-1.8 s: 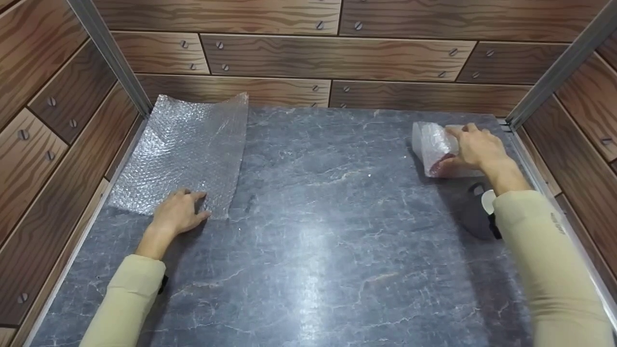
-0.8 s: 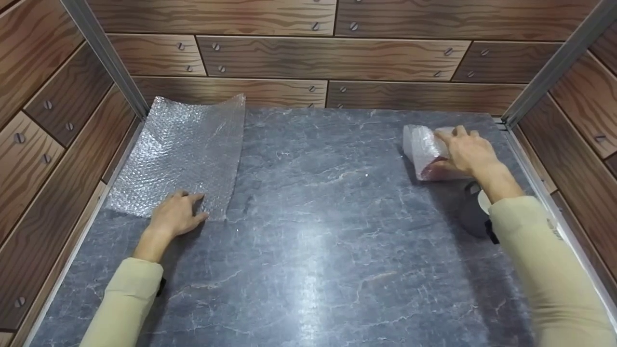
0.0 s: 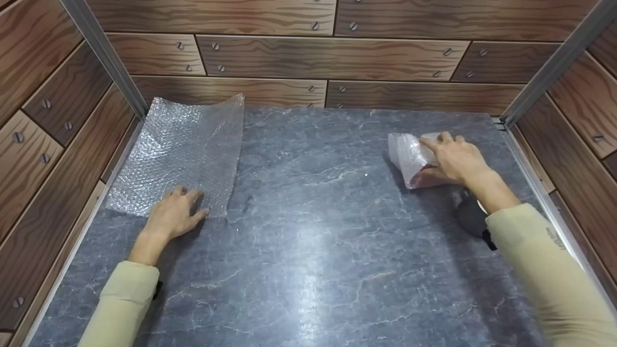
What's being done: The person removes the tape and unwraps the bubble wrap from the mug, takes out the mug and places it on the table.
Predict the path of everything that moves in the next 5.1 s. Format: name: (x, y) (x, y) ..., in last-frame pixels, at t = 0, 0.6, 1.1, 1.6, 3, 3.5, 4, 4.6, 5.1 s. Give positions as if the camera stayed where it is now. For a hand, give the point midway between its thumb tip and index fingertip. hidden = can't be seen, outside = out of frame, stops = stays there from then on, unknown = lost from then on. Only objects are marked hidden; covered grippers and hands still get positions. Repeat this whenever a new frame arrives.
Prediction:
bubble-wrapped red mug: (415, 161) (400, 167) (388, 171) (380, 177) (362, 192) (358, 195) stops
left hand: (217, 204) (240, 197) (266, 195) (297, 193) (357, 187) (359, 192) (356, 198) (355, 201) (355, 204)
right hand: (425, 162) (412, 169) (401, 173) (394, 180) (375, 193) (369, 197) (367, 199) (370, 200) (374, 195)

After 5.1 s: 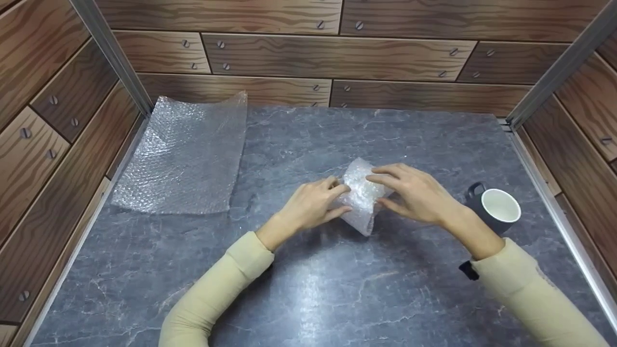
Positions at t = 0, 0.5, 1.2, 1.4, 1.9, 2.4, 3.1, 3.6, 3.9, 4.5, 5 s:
left hand: (359, 204) (358, 207) (358, 212) (358, 213) (359, 215) (349, 196) (352, 195) stops
right hand: (378, 195) (380, 191) (375, 193) (374, 193) (371, 201) (372, 208) (371, 210) (368, 208) (367, 207) (372, 214) (370, 214)

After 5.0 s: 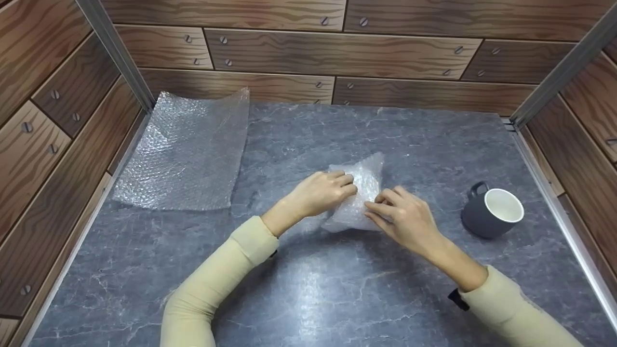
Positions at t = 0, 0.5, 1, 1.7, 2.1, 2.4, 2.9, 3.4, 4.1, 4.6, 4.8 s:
right hand: (372, 213) (371, 214) (370, 215) (371, 215) (371, 214) (370, 214) (370, 214) (371, 214) (373, 198) stops

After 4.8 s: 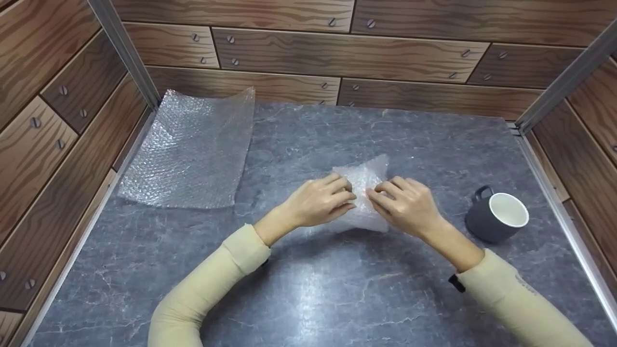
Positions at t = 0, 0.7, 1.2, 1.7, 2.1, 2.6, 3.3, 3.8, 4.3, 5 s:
left hand: (362, 205) (364, 211) stops
right hand: (376, 197) (377, 195) (377, 195) (383, 180) (383, 174) (386, 155) (384, 136) (379, 129) (384, 128) (392, 147)

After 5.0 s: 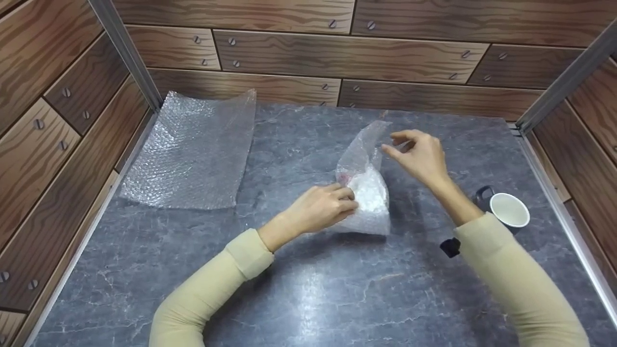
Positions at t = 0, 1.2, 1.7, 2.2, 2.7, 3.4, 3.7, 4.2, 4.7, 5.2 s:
bubble-wrapped red mug: (364, 190) (363, 191) (363, 192) (362, 191) (362, 192) (363, 193) (364, 193) (365, 195) (364, 199) (364, 203)
left hand: (363, 214) (363, 214) (357, 203) stops
right hand: (393, 148) (376, 185) (376, 185) (376, 186) (376, 187) (383, 193) (385, 204) (384, 222) (378, 246) (373, 269)

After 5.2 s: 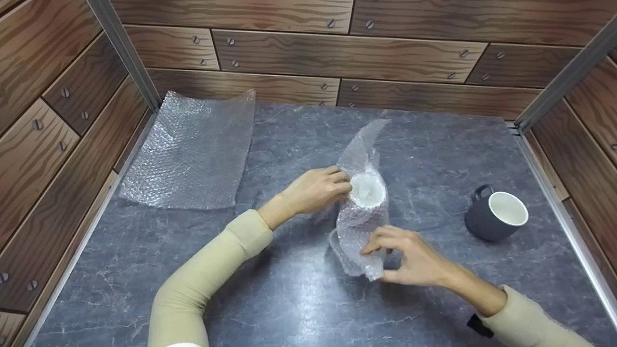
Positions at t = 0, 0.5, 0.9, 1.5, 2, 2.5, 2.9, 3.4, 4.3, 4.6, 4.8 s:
right hand: (373, 268) (366, 281) (363, 286) (373, 255) (379, 214) (374, 193) (372, 186) (369, 187) (379, 185) (383, 183) (385, 183)

